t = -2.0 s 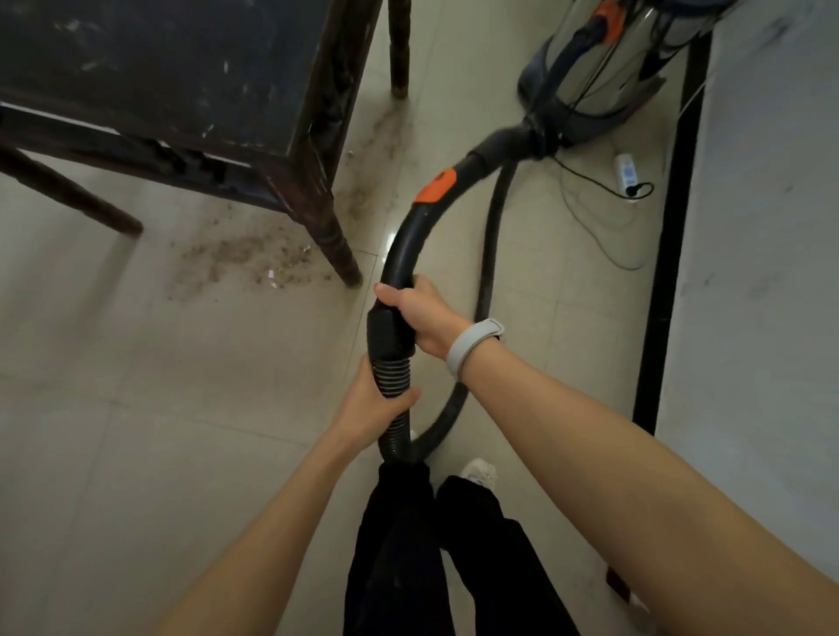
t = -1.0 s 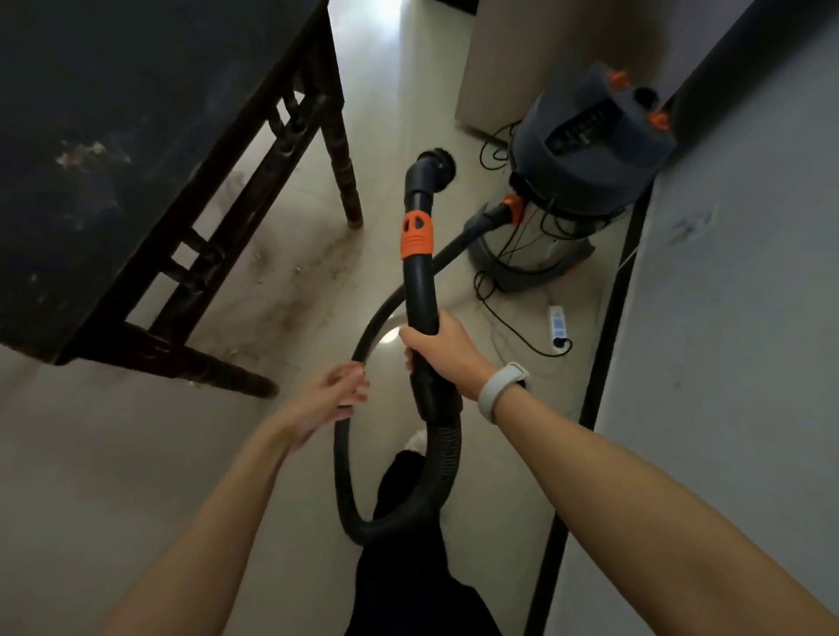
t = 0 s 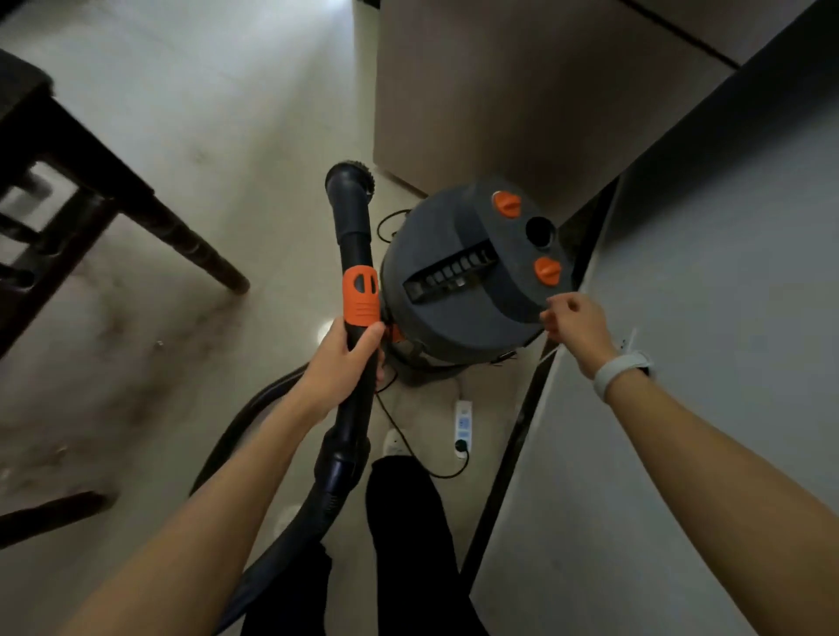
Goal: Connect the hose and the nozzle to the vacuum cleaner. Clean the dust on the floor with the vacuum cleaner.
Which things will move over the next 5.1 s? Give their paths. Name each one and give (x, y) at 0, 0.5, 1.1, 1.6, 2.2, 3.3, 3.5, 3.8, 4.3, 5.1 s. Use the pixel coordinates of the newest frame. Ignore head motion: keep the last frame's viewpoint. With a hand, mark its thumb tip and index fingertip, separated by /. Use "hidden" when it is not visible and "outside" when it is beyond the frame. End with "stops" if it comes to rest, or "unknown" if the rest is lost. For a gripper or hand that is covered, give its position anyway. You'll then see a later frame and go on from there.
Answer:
black vacuum hose with orange-collared handle and brush nozzle: (362, 358) (431, 320) (434, 310) (431, 298) (389, 322) (207, 399) (242, 393) (230, 401) (207, 481) (243, 408)
left hand: (383, 324)/(379, 328) (450, 288)/(440, 290) (451, 283)/(442, 283) (446, 272)/(440, 272) (398, 291)/(395, 293) (129, 539)/(128, 533) (184, 542)/(190, 537) (164, 584)/(184, 561) outside (170, 536)/(180, 549)
right hand: (552, 298)/(543, 306) (549, 262)/(555, 281) (541, 272)/(550, 262) (527, 206)/(525, 186) (492, 201)/(497, 188) (194, 413)/(207, 409) (227, 406)/(241, 401) (238, 404)/(255, 401) (221, 463)/(236, 461) (246, 413)/(255, 412)

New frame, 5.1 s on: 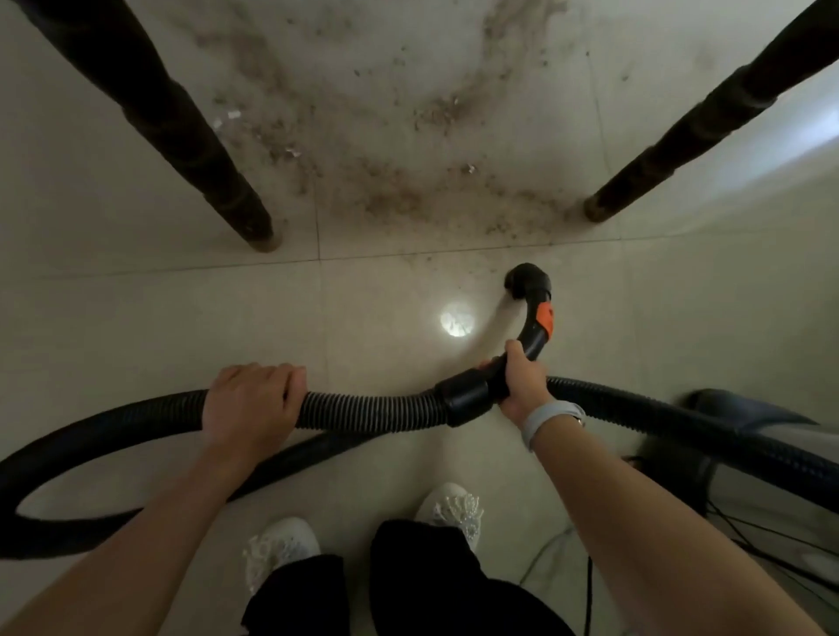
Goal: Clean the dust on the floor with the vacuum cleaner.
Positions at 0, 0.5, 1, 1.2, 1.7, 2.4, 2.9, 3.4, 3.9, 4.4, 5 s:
black vacuum hose with orange-collared handle and brush nozzle: (530, 345) (521, 361) outside hidden outside (596, 304) (588, 327) (614, 448) (603, 364) (565, 367) (485, 362)
left hand: (293, 376)/(279, 400) (260, 459)/(256, 422) outside/(104, 320) unknown
right hand: (499, 345)/(500, 354) (492, 367)/(497, 376) (794, 507)/outside unknown

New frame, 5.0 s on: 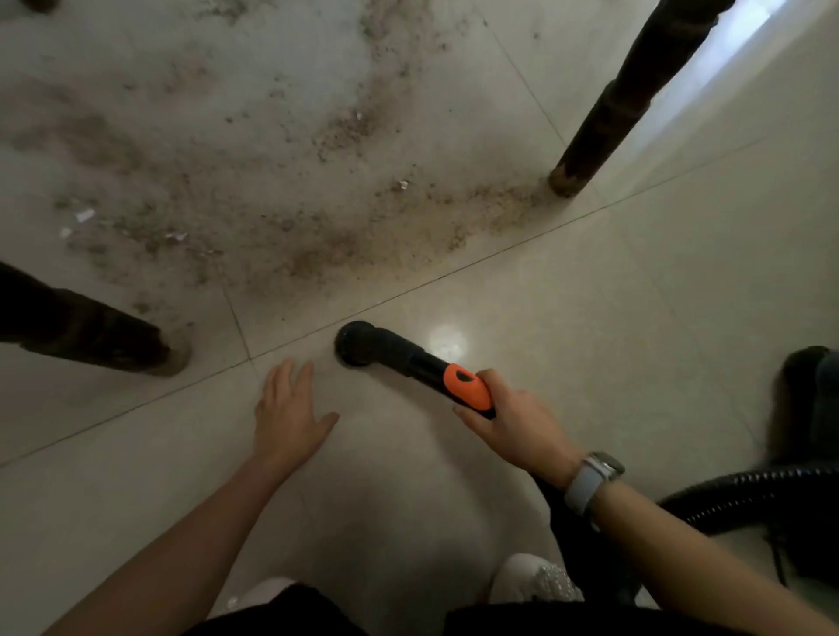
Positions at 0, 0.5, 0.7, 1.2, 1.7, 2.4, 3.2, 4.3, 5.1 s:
black vacuum hose with orange-collared handle and brush nozzle: (509, 422) (475, 412) (464, 432) (431, 504) (365, 438) (266, 433) (557, 456) (654, 479) (687, 418)
left hand: (334, 408)/(301, 359) (281, 439)/(233, 395) (267, 451)/(231, 408) (189, 485)/(185, 448) (144, 535)/(113, 506) (134, 612)/(114, 616) (316, 464)/(298, 407) (403, 435)/(400, 375) (459, 403)/(473, 344)
right hand: (458, 401)/(477, 382) (419, 396)/(438, 371) (408, 426)/(427, 400) (369, 506)/(376, 466) (307, 443)/(317, 406) (205, 450)/(214, 414) (506, 435)/(520, 402) (602, 447)/(621, 424) (658, 383)/(680, 390)

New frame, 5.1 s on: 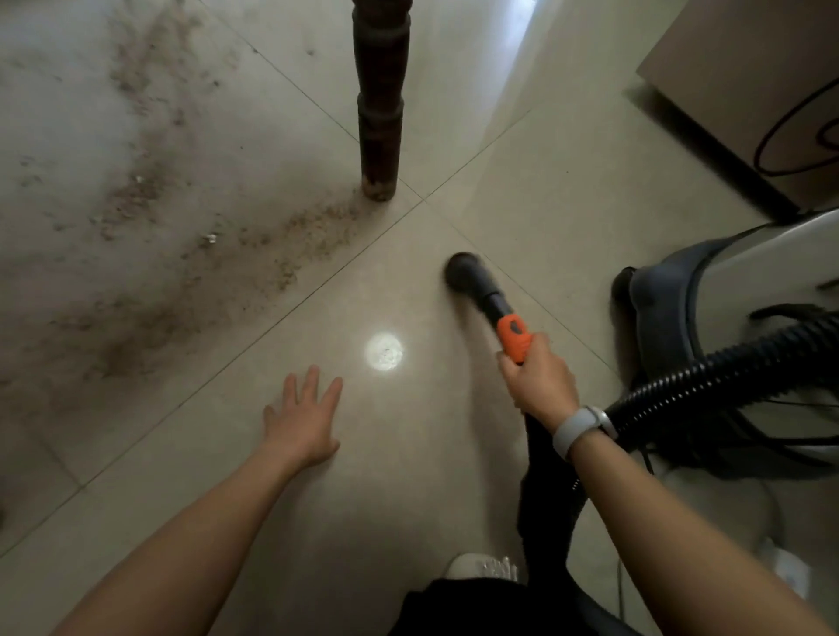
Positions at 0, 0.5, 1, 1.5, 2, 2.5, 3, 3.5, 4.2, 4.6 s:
black vacuum hose with orange-collared handle and brush nozzle: (532, 376) (483, 319) (449, 284) (412, 372) (445, 307) (410, 351) (363, 329) (343, 323) (438, 266) (426, 302)
left hand: (339, 437)/(338, 373) (313, 428)/(317, 366) (297, 432)/(295, 366) (297, 432)/(296, 366) (294, 429)/(290, 368) (365, 282)/(379, 299) (316, 264)/(318, 276) (260, 264)/(261, 289) (263, 399)/(236, 362) (234, 485)/(171, 421)
right hand: (500, 354)/(521, 352) (449, 301)/(471, 297) (407, 264)/(428, 268) (392, 371)/(416, 328) (426, 313)/(448, 310) (398, 375)/(412, 361) (384, 441)/(401, 372) (376, 419)/(407, 362) (429, 283)/(449, 278) (414, 322)/(428, 316)

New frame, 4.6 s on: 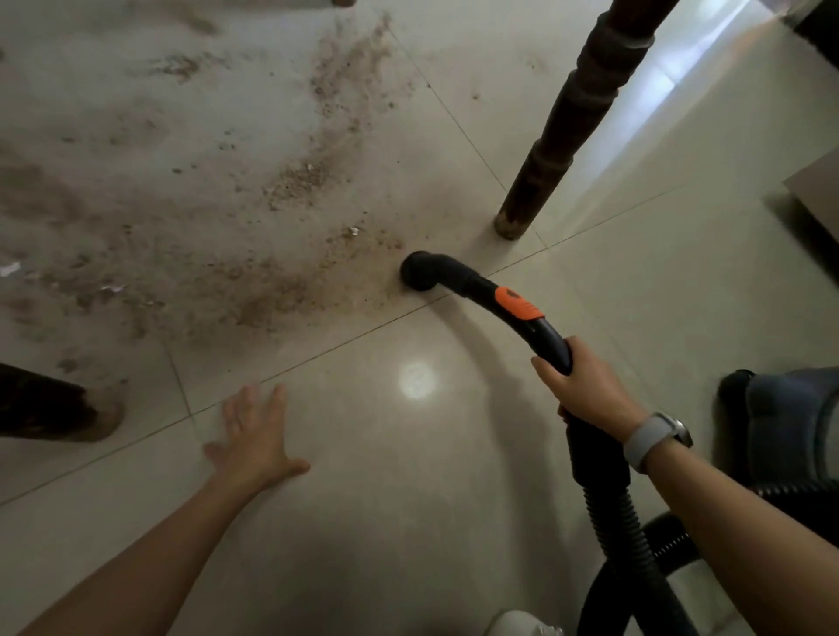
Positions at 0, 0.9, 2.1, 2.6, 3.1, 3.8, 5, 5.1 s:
black vacuum hose with orange-collared handle and brush nozzle: (549, 344) (517, 344) (428, 378) (368, 404) (302, 447) (270, 404) (331, 399) (353, 394)
left hand: (312, 460)/(277, 382) (309, 465)/(279, 385) (231, 490)/(179, 428) (195, 469)/(151, 436) (242, 402)/(245, 406) (211, 508)/(144, 458) (223, 496)/(173, 444) (247, 484)/(198, 434)
right hand: (533, 359)/(547, 357) (501, 357)/(512, 350) (408, 392)/(433, 384) (352, 415)/(377, 401) (290, 488)/(312, 468) (261, 437)/(286, 423) (330, 427)/(351, 407) (348, 421)/(368, 401)

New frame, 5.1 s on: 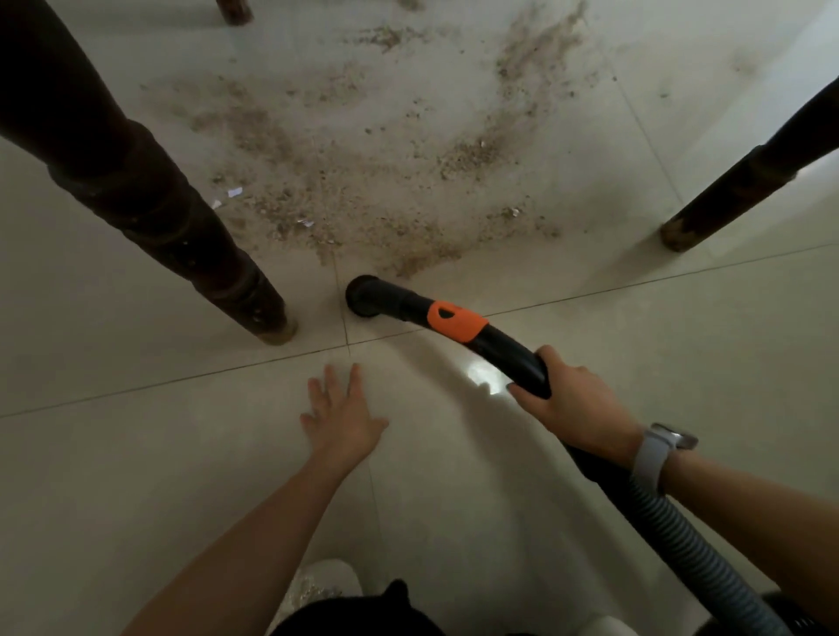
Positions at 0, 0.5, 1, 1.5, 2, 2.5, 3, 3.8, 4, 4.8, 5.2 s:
black vacuum hose with orange-collared handle and brush nozzle: (514, 361) (605, 334) (689, 332) (736, 340) (736, 288) (752, 309) (710, 303) (613, 296) (649, 285) (521, 307) (511, 317)
left hand: (381, 416)/(350, 362) (405, 431)/(376, 366) (434, 423)/(417, 349) (435, 423)/(418, 349) (431, 425)/(419, 351) (421, 427)/(419, 354) (418, 427)/(417, 357) (417, 428)/(416, 356) (419, 428)/(417, 356) (419, 429)/(416, 357) (404, 422)/(385, 358)
right hand: (505, 383)/(526, 371) (587, 360)/(611, 359) (663, 356)/(688, 363) (713, 361)/(738, 368) (714, 314)/(746, 321) (722, 332)/(745, 342) (685, 327)/(698, 332) (597, 319)/(610, 323) (620, 307)/(630, 314) (504, 331)/(518, 334) (493, 344)/(506, 345)

